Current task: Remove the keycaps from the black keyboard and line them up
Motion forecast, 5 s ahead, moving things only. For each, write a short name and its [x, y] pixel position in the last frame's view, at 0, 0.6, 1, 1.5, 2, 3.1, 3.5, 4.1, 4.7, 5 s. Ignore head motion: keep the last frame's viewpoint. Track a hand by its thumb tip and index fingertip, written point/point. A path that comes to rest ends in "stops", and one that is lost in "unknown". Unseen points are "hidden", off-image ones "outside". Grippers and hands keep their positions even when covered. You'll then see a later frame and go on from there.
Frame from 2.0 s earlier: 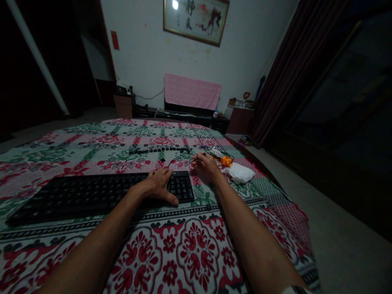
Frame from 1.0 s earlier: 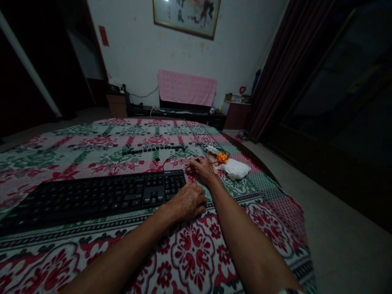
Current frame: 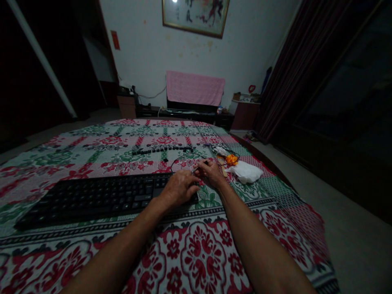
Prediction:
left hand: [197, 187]/[198, 183] [179, 178]/[183, 171] [178, 177]/[184, 172] [175, 173]/[181, 169] [174, 172]/[179, 168] [183, 176]/[188, 173] [184, 179]/[190, 176] [182, 176]/[188, 173] [183, 180]/[190, 179] [186, 181]/[191, 181]

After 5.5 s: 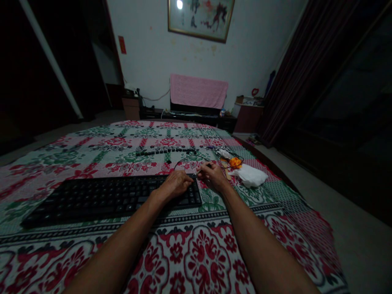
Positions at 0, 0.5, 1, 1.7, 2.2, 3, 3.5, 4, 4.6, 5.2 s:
black-handled keycap puller: [208, 166] [199, 160] [206, 163] [204, 164] [205, 164] [202, 160] hidden hidden hidden hidden
left hand: [190, 182]/[195, 184] [189, 183]/[194, 184] [190, 186]/[194, 183] [190, 185]/[194, 185] [186, 185]/[194, 184] [163, 166]/[166, 163] [156, 170]/[159, 168] stops
right hand: [202, 165]/[203, 168] [192, 158]/[193, 160] [199, 160]/[200, 162] [197, 161]/[198, 163] [197, 161]/[197, 163] [194, 157]/[195, 159] [175, 161]/[171, 160] [172, 160]/[174, 163] [173, 162]/[173, 162] [192, 148]/[190, 146]

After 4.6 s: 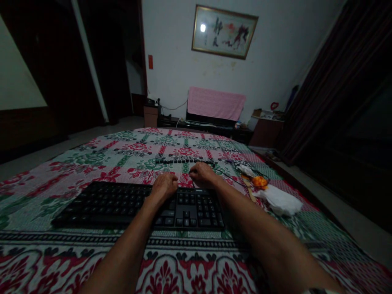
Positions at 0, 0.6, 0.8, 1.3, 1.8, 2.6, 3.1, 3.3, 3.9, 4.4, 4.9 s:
black-handled keycap puller: hidden hidden hidden hidden hidden hidden [218, 163] [220, 166] [215, 179] [212, 183] [211, 184]
black keycap: hidden hidden hidden hidden hidden [213, 160] [211, 165] [211, 171] [205, 186] [202, 191] [202, 192]
left hand: [175, 182]/[178, 182] [176, 181]/[177, 181] [176, 181]/[177, 182] [176, 181]/[177, 182] [175, 182]/[178, 182] [175, 182]/[177, 183] [175, 182]/[177, 186] [176, 182]/[177, 186] [180, 185]/[180, 186] stops
right hand: [191, 174]/[191, 173] [211, 161]/[209, 158] [210, 164]/[209, 162] [210, 165]/[209, 163] [211, 164]/[209, 163] [216, 159]/[213, 158] [213, 166]/[211, 163] [213, 169]/[211, 166] [206, 184]/[207, 180] [203, 190]/[203, 186] [203, 193]/[201, 188]

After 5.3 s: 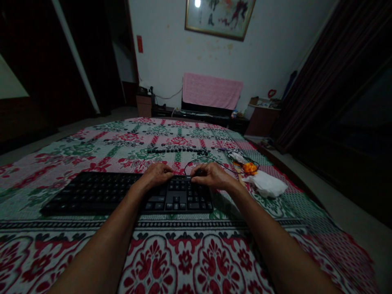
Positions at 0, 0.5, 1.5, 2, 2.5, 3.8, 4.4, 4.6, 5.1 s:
black-handled keycap puller: [200, 172] [200, 171] [199, 170] [197, 171] [195, 171] [194, 168] [201, 162] [210, 158] [205, 144]
left hand: [173, 174]/[173, 175] [173, 174]/[173, 175] [173, 174]/[173, 175] [173, 174]/[173, 175] [178, 176]/[179, 176] [181, 182]/[184, 176] stops
right hand: [192, 181]/[191, 179] [192, 180]/[191, 180] [195, 181]/[191, 178] [192, 179]/[188, 179] [188, 174]/[189, 179] [189, 173]/[192, 178] [195, 167]/[197, 173] [204, 163]/[205, 170] [200, 146]/[200, 151]

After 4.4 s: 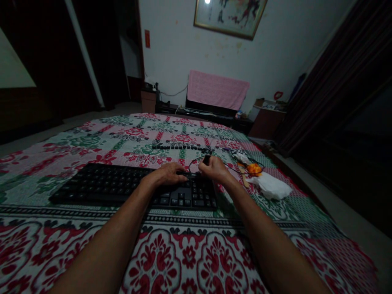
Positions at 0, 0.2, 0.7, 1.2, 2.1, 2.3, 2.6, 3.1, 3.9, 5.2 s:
black-handled keycap puller: [206, 160] [216, 156] [211, 142] [207, 143] [217, 148] [214, 153] [208, 160] [199, 167] [198, 168] [191, 167]
black keycap: hidden hidden hidden [201, 148] [207, 152] [204, 160] [199, 169] [190, 173] [188, 175] hidden
right hand: [200, 164]/[202, 171] [209, 162]/[210, 168] [206, 144]/[205, 149] [203, 145]/[202, 151] [208, 149]/[208, 153] [204, 157]/[205, 161] [201, 168]/[201, 169] [195, 176]/[192, 174] [189, 174]/[188, 177] [184, 171]/[188, 179]

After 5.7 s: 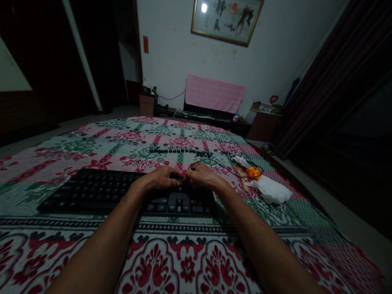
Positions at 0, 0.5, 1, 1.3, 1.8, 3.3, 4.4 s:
black-handled keycap puller: [192, 168] [197, 156] [201, 147] [202, 143] hidden [199, 149] [212, 155]
left hand: [178, 184]/[184, 181] [177, 185]/[181, 184] [178, 185]/[183, 183] [178, 185]/[182, 184] [178, 185]/[182, 183] [180, 169]/[181, 165] [184, 164]/[182, 164]
right hand: [186, 175]/[186, 181] [180, 175]/[187, 181] [201, 146]/[198, 149] [197, 146]/[195, 150] [195, 149]/[194, 153] [191, 154]/[191, 154] [203, 155]/[203, 156]

